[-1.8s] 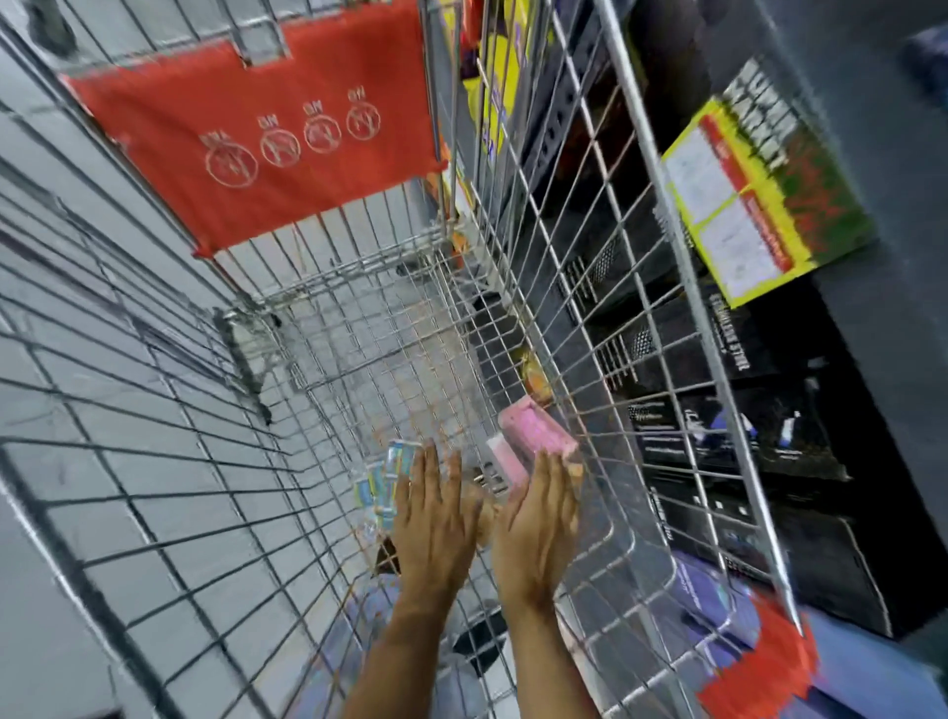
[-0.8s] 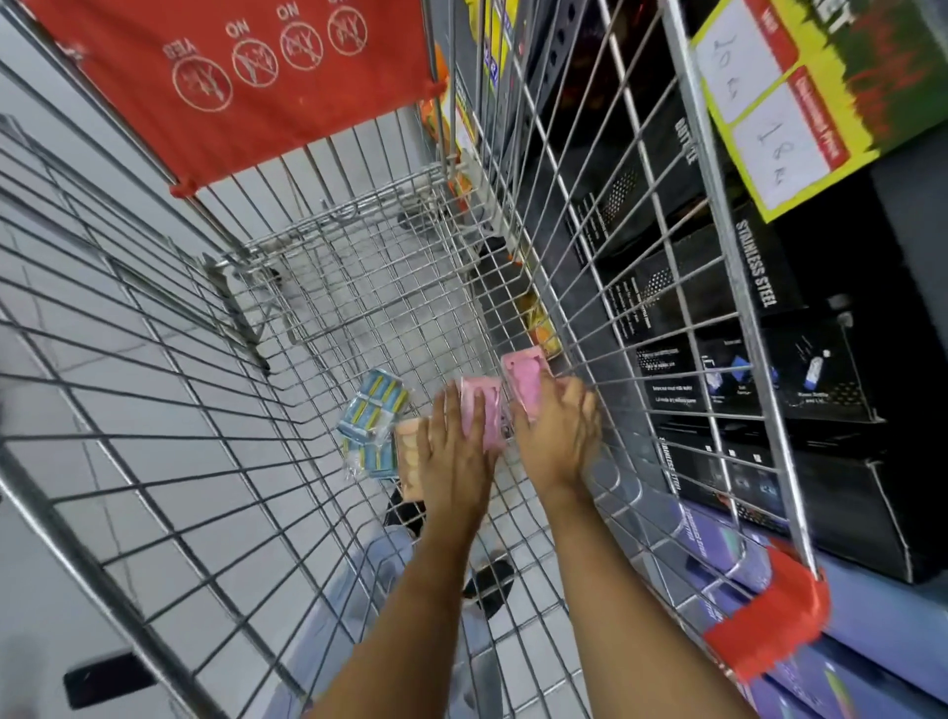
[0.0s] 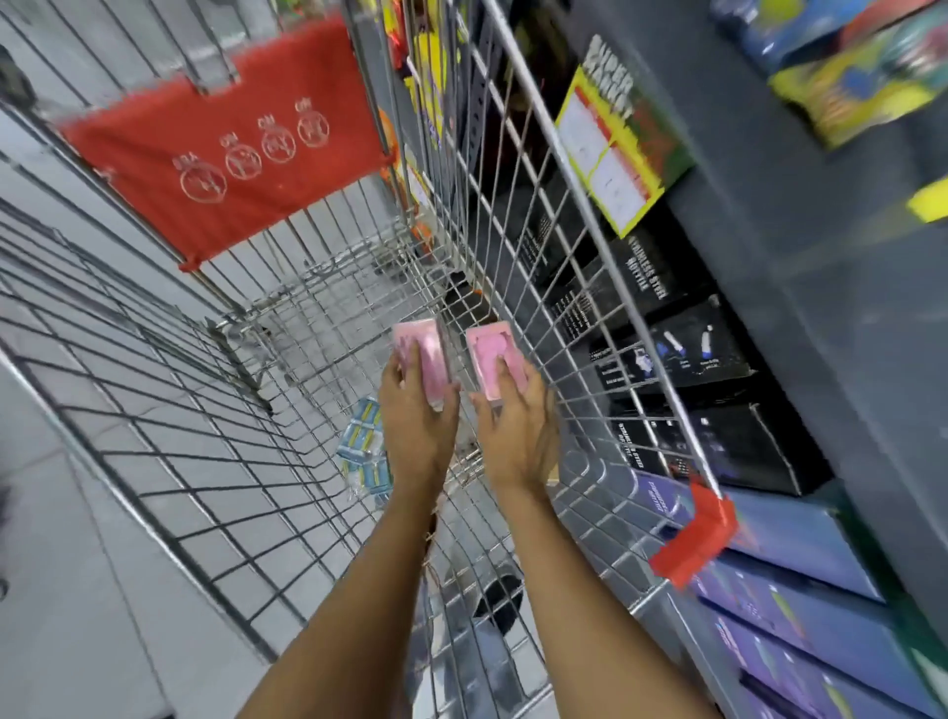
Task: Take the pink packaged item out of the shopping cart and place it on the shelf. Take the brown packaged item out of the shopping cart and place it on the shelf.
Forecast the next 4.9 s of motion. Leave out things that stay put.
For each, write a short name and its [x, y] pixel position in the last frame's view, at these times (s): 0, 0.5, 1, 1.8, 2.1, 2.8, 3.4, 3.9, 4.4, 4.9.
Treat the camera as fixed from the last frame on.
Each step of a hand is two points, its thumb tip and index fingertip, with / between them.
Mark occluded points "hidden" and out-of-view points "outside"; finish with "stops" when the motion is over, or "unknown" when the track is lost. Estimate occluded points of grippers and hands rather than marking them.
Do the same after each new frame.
pink packaged item: [422, 360] [458, 147] outside outside outside stops
pink packaged item: [495, 359] [613, 177] outside outside outside stops
left hand: [457, 377]/[408, 335] [514, 229]/[452, 111] outside outside outside outside outside outside [438, 426]/[408, 386] [465, 440]/[447, 399]
right hand: [473, 393]/[502, 357] [586, 262]/[678, 199] outside outside outside outside outside outside [481, 423]/[521, 376] [485, 448]/[503, 416]

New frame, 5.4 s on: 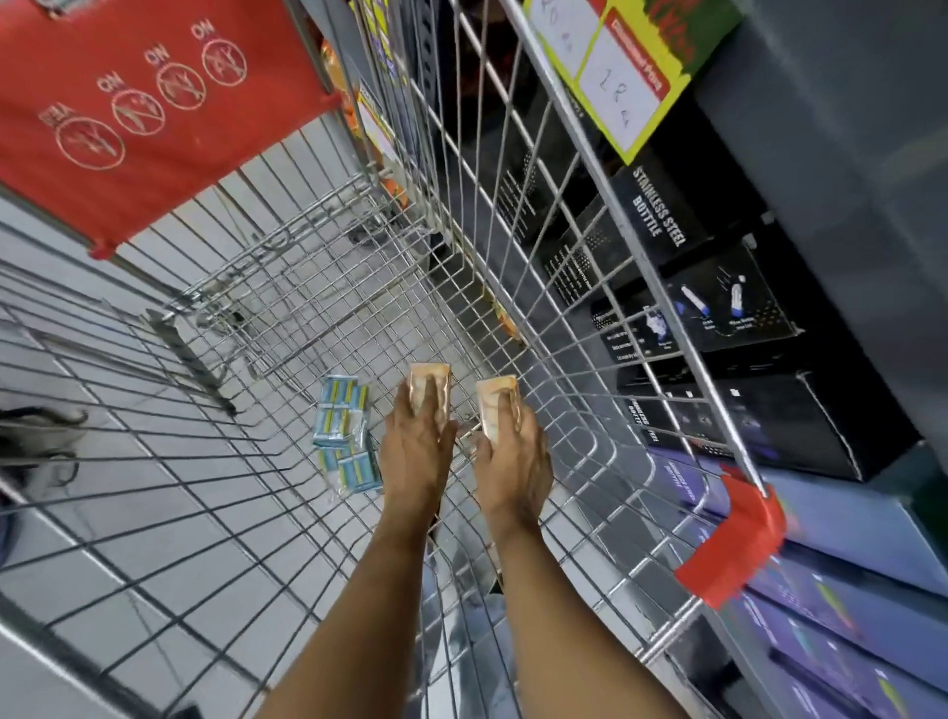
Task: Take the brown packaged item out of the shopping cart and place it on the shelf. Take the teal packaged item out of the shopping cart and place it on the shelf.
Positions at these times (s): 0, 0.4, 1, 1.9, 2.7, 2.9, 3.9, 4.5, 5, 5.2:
brown packaged item: [430, 390] [426, 365] hidden outside outside outside stops
brown packaged item: [498, 405] [522, 367] hidden outside outside outside outside outside hidden hidden
left hand: [455, 416]/[425, 376] [459, 400]/[418, 346] unknown
right hand: [476, 434]/[507, 389] [499, 409]/[539, 358] unknown

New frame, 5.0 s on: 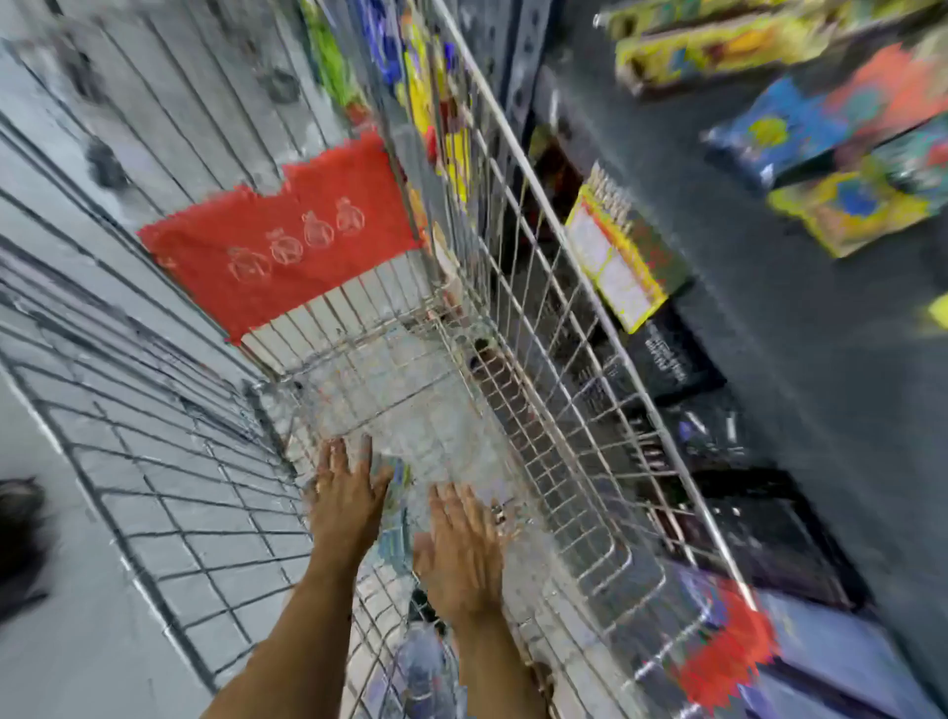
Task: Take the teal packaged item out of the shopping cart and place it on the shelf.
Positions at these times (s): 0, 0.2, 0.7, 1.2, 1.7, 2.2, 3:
teal striped packet: [391, 480] [391, 480] [386, 449] [410, 469] [422, 475] [427, 449] hidden
teal striped packet: [394, 540] [394, 540] [472, 501] [492, 483] [500, 483] [544, 474] hidden
left hand: [384, 466]/[360, 431] [391, 474]/[366, 430] [413, 470]/[383, 430] [434, 492]/[411, 457] [443, 501]/[415, 463] [465, 467]/[414, 416] unknown
right hand: [407, 541]/[428, 493] [371, 533]/[417, 491] [484, 503]/[520, 466] [474, 506]/[487, 467] [478, 496]/[502, 459] [491, 514]/[534, 457] unknown

